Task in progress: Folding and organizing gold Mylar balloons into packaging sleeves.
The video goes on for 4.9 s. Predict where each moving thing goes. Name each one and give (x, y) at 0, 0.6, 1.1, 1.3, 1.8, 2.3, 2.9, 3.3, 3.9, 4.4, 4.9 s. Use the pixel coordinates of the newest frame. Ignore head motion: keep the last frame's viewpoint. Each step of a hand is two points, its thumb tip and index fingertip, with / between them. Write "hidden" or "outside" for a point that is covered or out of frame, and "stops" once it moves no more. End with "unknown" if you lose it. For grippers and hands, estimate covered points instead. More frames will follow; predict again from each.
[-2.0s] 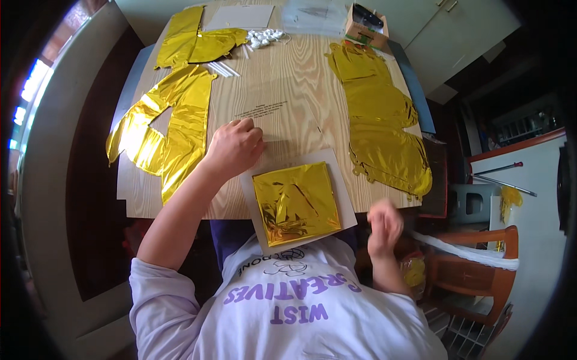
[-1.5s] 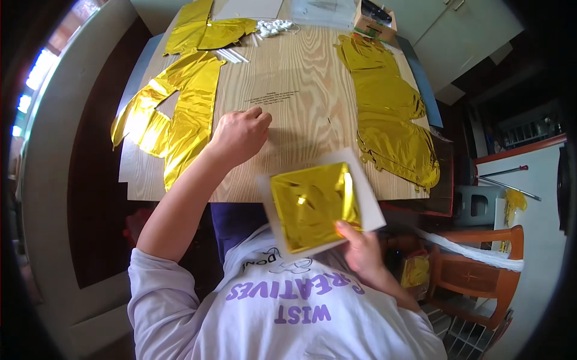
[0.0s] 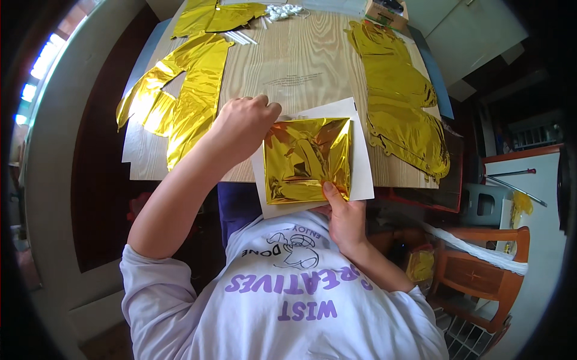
folded gold balloons on backing card: (308, 160) (308, 158) (308, 156) (304, 158) (287, 213) (296, 212) (294, 202) (284, 206) (295, 180) (293, 167) (302, 167)
clear plastic sleeve with warning text: (300, 87) (303, 80) (301, 83) (287, 101) (288, 142) (300, 168) (302, 179) (295, 203) (305, 178) (302, 165) (307, 162)
left hand: (262, 120)/(268, 114) (262, 126)/(268, 108) (265, 146)/(290, 124) (230, 136)/(236, 106) (252, 170)/(259, 147) (258, 246)/(265, 227) (258, 190)/(261, 170) (250, 240)/(251, 212) (277, 223)/(247, 178) (279, 213)/(244, 169) (328, 149)/(309, 108)
right hand: (328, 183)/(333, 169) (326, 180)/(325, 168) (329, 180)/(325, 169) (329, 183)/(330, 167) (398, 192)/(353, 184) (352, 215)/(335, 208) (356, 165)/(343, 156) (344, 208)/(329, 199) (339, 220)/(364, 168) (339, 201)/(361, 165) (336, 201)/(350, 165)

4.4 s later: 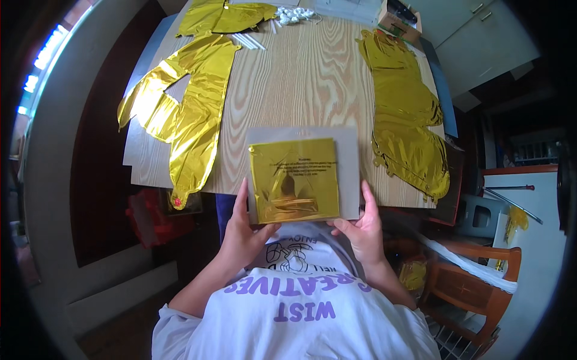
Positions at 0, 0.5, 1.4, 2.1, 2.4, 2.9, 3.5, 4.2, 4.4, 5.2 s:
folded gold balloons on backing card: (294, 180) (302, 180) (301, 170) (304, 156) (301, 150) (301, 150) (301, 150) (294, 142) (295, 140) (289, 137)
clear plastic sleeve with warning text: (303, 176) (307, 173) (307, 165) (312, 155) (308, 148) (308, 148) (308, 148) (301, 140) (303, 139) (296, 134)
left hand: (278, 227)/(245, 180) (330, 166)/(314, 122) (266, 214)/(252, 182) (282, 213)/(282, 176) (289, 192)/(295, 155) (281, 187)/(294, 157) (288, 192)/(302, 158) (283, 185)/(285, 174) (283, 178)/(284, 171) (277, 179)/(280, 172)
right hand: (337, 218)/(361, 182) (334, 216)/(351, 181) (342, 210)/(349, 184) (337, 214)/(349, 181) (351, 200)/(359, 164) (345, 184)/(345, 148) (295, 42)/(299, 42) (361, 156)/(365, 152) (348, 200)/(351, 198) (342, 173)/(346, 159)

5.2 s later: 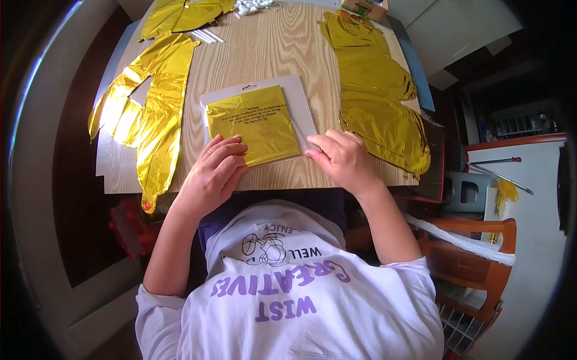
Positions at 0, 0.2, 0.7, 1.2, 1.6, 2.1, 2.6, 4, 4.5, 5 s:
folded gold balloons on backing card: (252, 126) (252, 125) (257, 135) (256, 136) (258, 137) (261, 138) (263, 141) (268, 142) (268, 142) (271, 153)
clear plastic sleeve with warning text: (260, 122) (260, 123) (266, 133) (265, 134) (267, 135) (270, 137) (271, 139) (276, 140) (276, 140) (278, 149)
left hand: (242, 170)/(244, 162) (262, 173)/(273, 162) (286, 184)/(310, 169) (283, 186)/(309, 171) (284, 186)/(309, 174) (289, 192)/(310, 179) (221, 203)/(223, 197) (137, 205)/(133, 205) (226, 210)/(220, 190) (228, 191)/(228, 184)
right hand: (311, 156)/(313, 141) (319, 171)/(321, 160) (326, 189)/(329, 177) (319, 211)/(324, 207) (328, 188)/(333, 185) (318, 224)/(325, 220) (311, 188)/(316, 184) (311, 195)/(317, 187) (316, 193)/(311, 176) (322, 178)/(331, 174)

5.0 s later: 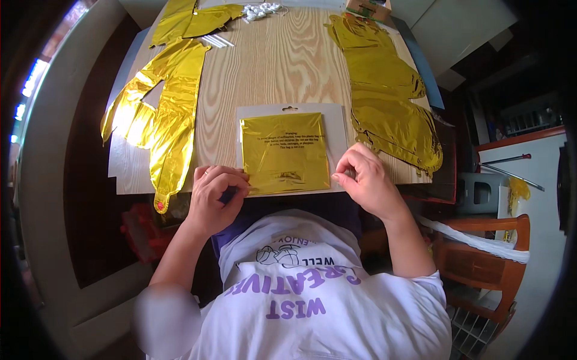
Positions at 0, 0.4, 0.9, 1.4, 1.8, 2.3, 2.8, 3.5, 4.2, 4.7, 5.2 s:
folded gold balloons on backing card: (285, 154) (283, 153) (274, 165) (282, 171) (284, 177) (287, 133) (300, 143) (434, 172) hidden hidden hidden
clear plastic sleeve with warning text: (292, 150) (289, 150) (285, 160) (289, 167) (289, 172) (291, 127) (308, 138) (433, 172) hidden hidden hidden
left hand: (243, 192)/(242, 185) (291, 204)/(312, 177) (270, 203)/(278, 187) (277, 214)/(293, 192) (281, 217)/(298, 196) (248, 170)/(161, 108) (270, 144)/(263, 109) (292, 238)/(303, 221) (218, 207)/(217, 190) (177, 200)/(177, 185) (166, 169)/(159, 169)
right hand: (337, 178)/(346, 173) (337, 175)/(343, 161) (342, 167)/(344, 143) (326, 173)/(351, 117) (331, 158)/(353, 112) (382, 112)/(371, 95) (387, 110)/(382, 83) (449, 178)/(444, 175) (425, 159)/(424, 154) (446, 156)/(440, 151) (222, 156)/(210, 151)

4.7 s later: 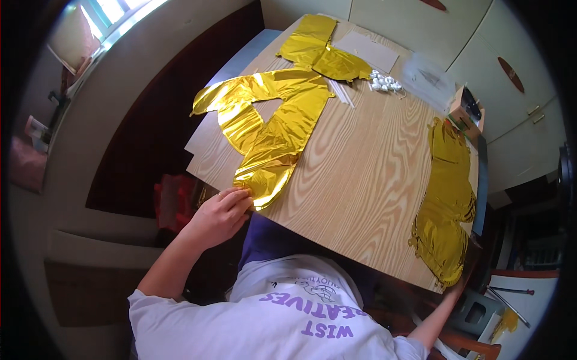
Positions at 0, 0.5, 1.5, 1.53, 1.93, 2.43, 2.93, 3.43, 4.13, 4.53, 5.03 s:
gold letter A balloon: (284, 133) (281, 134) (257, 81) (252, 75) (179, 49) (374, 147) (424, 175) (455, 188) stops
gold lobed foil balloon: (447, 202) (447, 202) (447, 202) (447, 202) (447, 202) (447, 202) (447, 202) (433, 196) (438, 197) (439, 195) (443, 194)
left hand: (244, 213)/(252, 201) (249, 182)/(240, 176) (231, 76)/(225, 77) (217, 68)/(212, 71) (179, 51)/(177, 50) (349, 183)/(357, 167) (354, 188)/(370, 163) (405, 172)/(411, 157) (426, 169)/(430, 158) (450, 161)/(444, 153) (451, 164)/(451, 158)
right hand: (460, 270)/(456, 264) (310, 205)/(304, 198) (289, 153)/(299, 126) (289, 153)/(298, 126) (289, 142)/(299, 119) (382, 179)/(385, 157) (441, 166)/(444, 169) (430, 162)/(436, 166) (449, 162)/(448, 165) (450, 164)/(449, 166) (450, 147)/(447, 151)

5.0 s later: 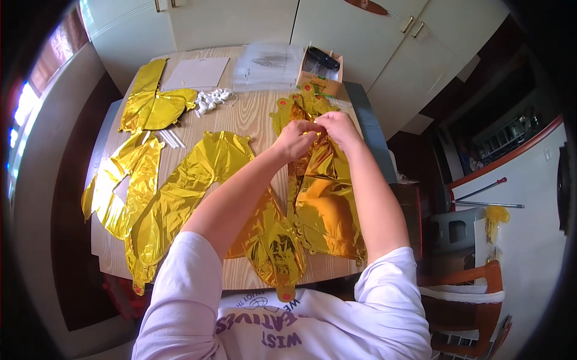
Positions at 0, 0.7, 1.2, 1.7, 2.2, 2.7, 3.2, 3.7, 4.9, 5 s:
gold lobed foil balloon: (326, 171) (451, 238) (450, 223) (233, 213) (321, 186) (320, 195) (325, 192) (253, 216) (214, 223) (215, 221)
left hand: (320, 136)/(319, 129) (316, 167)/(309, 136) (316, 203)/(322, 165) (227, 194)/(241, 172) (262, 228)/(268, 195) (314, 212)/(312, 183) (310, 190)/(308, 184) (223, 203)/(223, 195) (180, 223)/(185, 203) (180, 222)/(185, 203)
right hand: (314, 118)/(314, 123) (479, 270)/(485, 259) (495, 225)/(497, 202) (221, 139)/(221, 146) (349, 190)/(347, 180) (343, 205)/(341, 190) (348, 204)/(347, 191) (352, 204)/(352, 192) (216, 173)/(217, 152) (210, 171)/(211, 150)

